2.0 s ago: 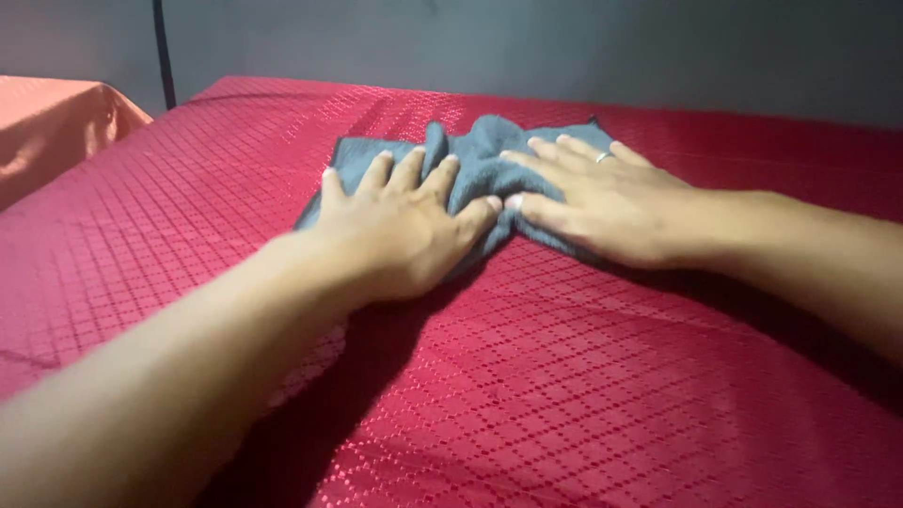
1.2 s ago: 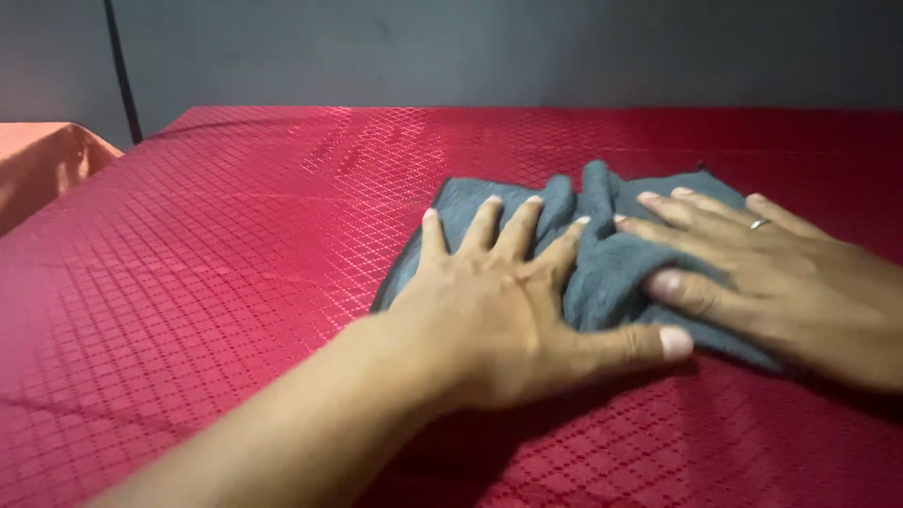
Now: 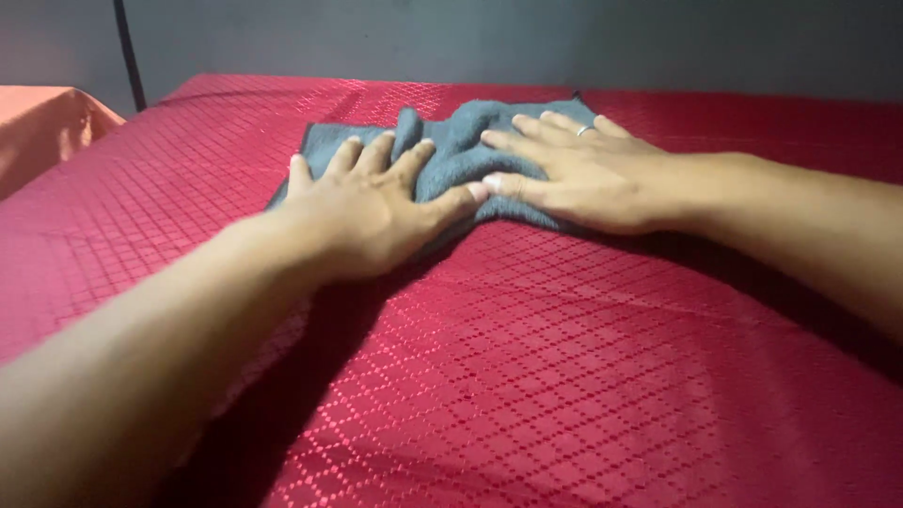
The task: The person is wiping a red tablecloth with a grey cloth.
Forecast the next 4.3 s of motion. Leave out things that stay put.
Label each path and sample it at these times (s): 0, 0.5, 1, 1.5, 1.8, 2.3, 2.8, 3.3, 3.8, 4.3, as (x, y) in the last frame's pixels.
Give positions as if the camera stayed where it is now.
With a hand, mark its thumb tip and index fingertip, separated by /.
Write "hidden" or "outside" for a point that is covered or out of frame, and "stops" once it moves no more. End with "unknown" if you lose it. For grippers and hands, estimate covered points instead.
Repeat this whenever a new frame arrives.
grey cleaning cloth: (444, 162) (496, 228) (555, 203) (550, 120) (534, 91) (523, 156) (516, 213) (485, 165) (526, 97) (561, 158)
left hand: (479, 198)/(427, 135) (548, 262)/(466, 184) (570, 243)/(545, 180) (547, 158)/(553, 141) (537, 114)/(547, 85) (528, 185)/(537, 159) (529, 248)/(548, 201) (481, 189)/(501, 162) (513, 127)/(536, 98) (551, 176)/(528, 127)
right hand: (498, 190)/(493, 133) (567, 266)/(529, 199) (629, 258)/(593, 214) (583, 149)/(578, 113) (568, 131)/(556, 106) (569, 197)/(550, 158) (585, 246)/(552, 193) (549, 200)/(525, 144) (567, 125)/(582, 78) (644, 208)/(598, 173)

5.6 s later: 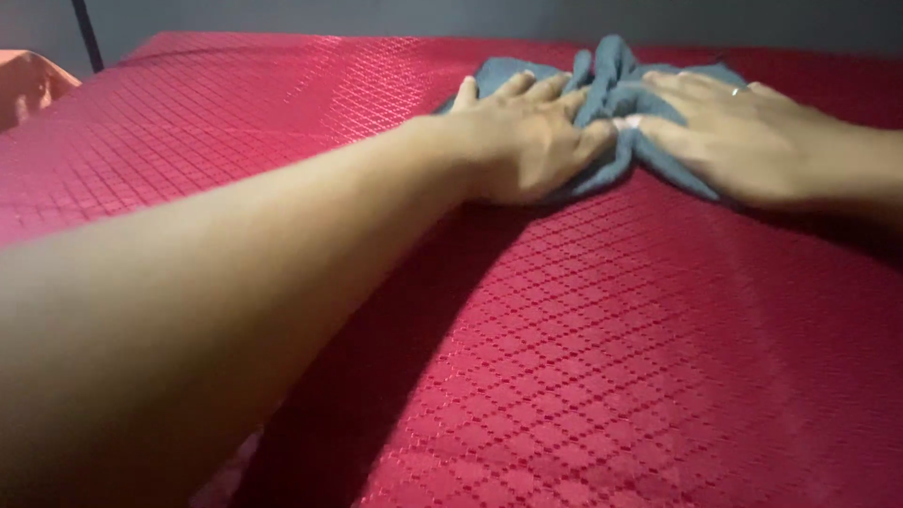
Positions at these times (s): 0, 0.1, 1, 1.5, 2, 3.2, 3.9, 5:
grey cleaning cloth: (610, 110) (611, 95) (627, 205) (678, 236) (756, 143) (646, 206) (605, 170) (560, 170)
left hand: (613, 145)/(620, 113) (610, 118)/(612, 91) (651, 243)/(587, 153) (691, 324)/(652, 191) (801, 196)/(745, 111) (661, 227)/(612, 163) (614, 199)/(582, 135) (572, 197)/(529, 143)
right hand: (657, 151)/(624, 116) (649, 115)/(656, 75) (698, 278)/(663, 208) (753, 307)/(725, 205) (811, 191)/(794, 149) (710, 266)/(676, 215) (684, 232)/(624, 198) (616, 209)/(594, 158)

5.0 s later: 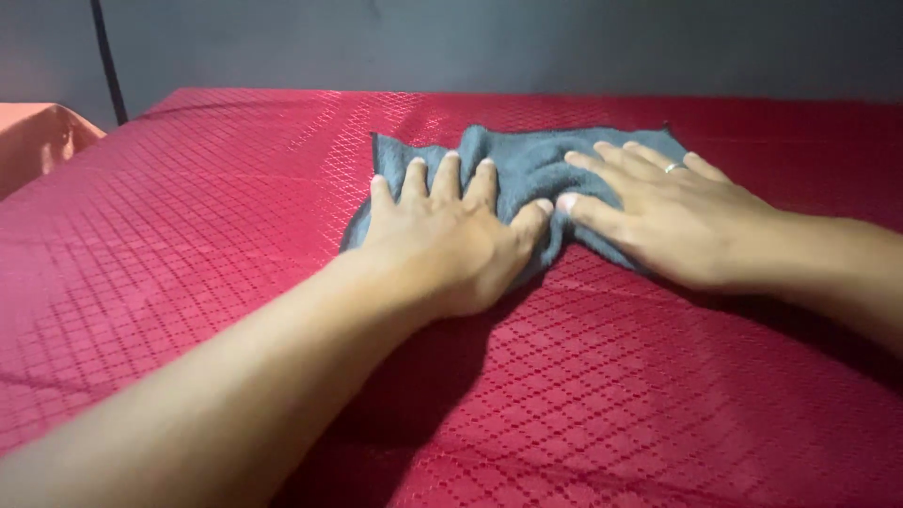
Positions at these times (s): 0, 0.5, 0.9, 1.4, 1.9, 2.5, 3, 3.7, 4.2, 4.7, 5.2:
grey cleaning cloth: (529, 190) (541, 256) (548, 220) (544, 144) (535, 156) (537, 256) (513, 218) (487, 154) (477, 220) (468, 238) (461, 162)
left hand: (543, 220)/(495, 165) (562, 291)/(521, 223) (560, 268)/(566, 236) (547, 173)/(540, 168) (541, 174)/(494, 136) (555, 295)/(529, 239) (520, 265)/(536, 235) (493, 174)/(475, 145) (491, 255)/(470, 213) (462, 290)/(494, 247) (464, 191)/(456, 179)
right hand: (588, 226)/(562, 174) (612, 289)/(571, 215) (602, 245)/(575, 183) (578, 157)/(594, 112) (580, 179)/(585, 130) (611, 281)/(582, 214) (574, 242)/(544, 181) (521, 163)/(550, 122) (528, 244)/(513, 184) (529, 262)/(495, 194) (498, 176)/(500, 125)

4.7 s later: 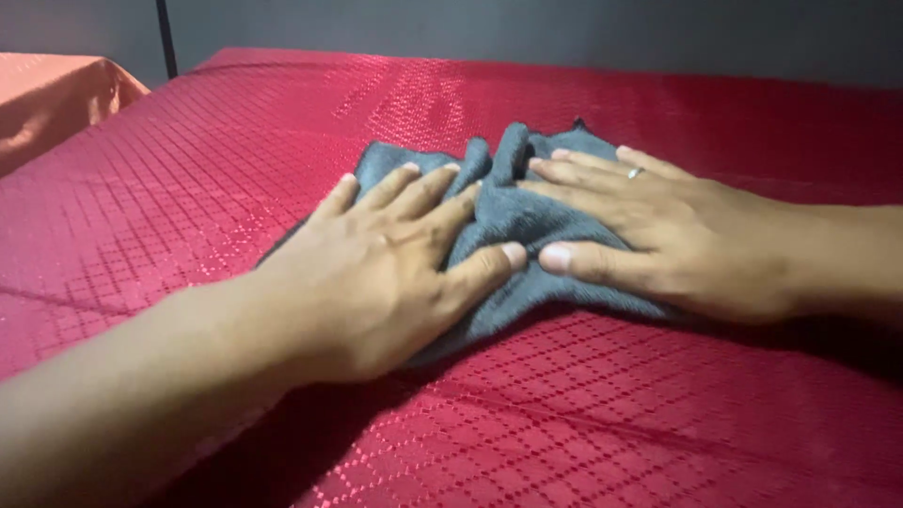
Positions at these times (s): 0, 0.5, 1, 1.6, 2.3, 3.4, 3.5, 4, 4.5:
grey cleaning cloth: (497, 229) (495, 141) (486, 155) (540, 268) (582, 118) (597, 234) (586, 249) (609, 274) (644, 161)
left hand: (486, 290)/(526, 240) (495, 176)/(488, 161) (500, 176)/(445, 133) (556, 313)/(515, 211) (576, 151)/(571, 143) (605, 281)/(571, 207) (592, 300)/(571, 226) (634, 384)/(582, 199) (653, 215)/(652, 170)
right hand: (566, 260)/(532, 179) (536, 158)/(542, 98) (533, 181)/(530, 144) (635, 319)/(584, 225) (628, 138)/(638, 74) (682, 308)/(634, 249) (683, 326)/(629, 263) (693, 343)/(662, 227) (738, 214)/(675, 178)

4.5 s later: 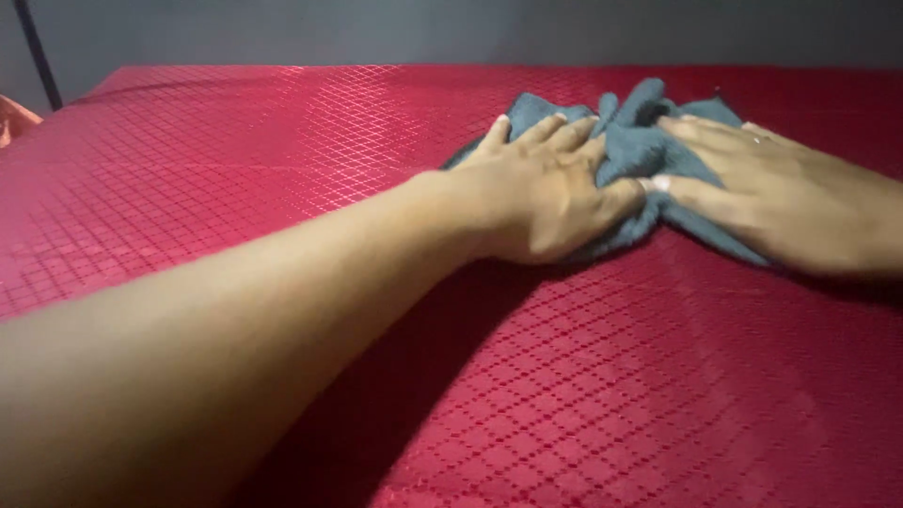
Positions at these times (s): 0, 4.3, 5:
grey cleaning cloth: (628, 162) (671, 145) (693, 223)
left hand: (638, 203)/(635, 169) (689, 186)/(692, 142) (719, 257)/(658, 183)
right hand: (705, 208)/(653, 179) (720, 192)/(691, 149) (750, 263)/(730, 233)

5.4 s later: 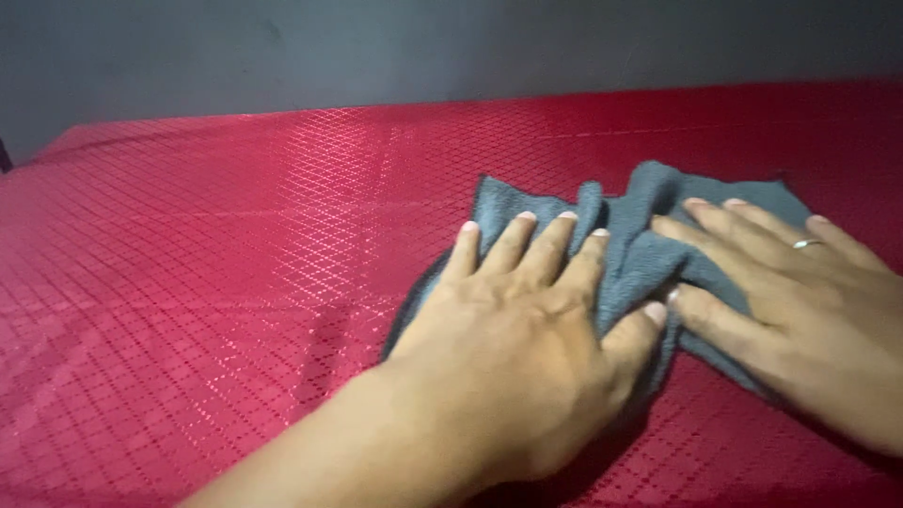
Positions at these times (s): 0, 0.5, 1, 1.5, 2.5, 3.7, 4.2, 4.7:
grey cleaning cloth: (628, 271) (543, 203) (467, 200) (500, 253) (557, 137) (501, 183) (458, 123) (460, 187)
left hand: (643, 350)/(652, 293) (540, 256)/(564, 213) (467, 223)/(443, 169) (509, 319)/(529, 266) (566, 151)/(521, 110) (503, 232)/(517, 193) (474, 125)/(411, 98) (479, 215)/(420, 167)
right hand: (703, 345)/(667, 299) (598, 246)/(571, 217) (513, 226)/(498, 167) (569, 294)/(544, 205) (596, 148)/(618, 114) (552, 202)/(539, 138) (496, 132)/(519, 101) (515, 219)/(507, 161)

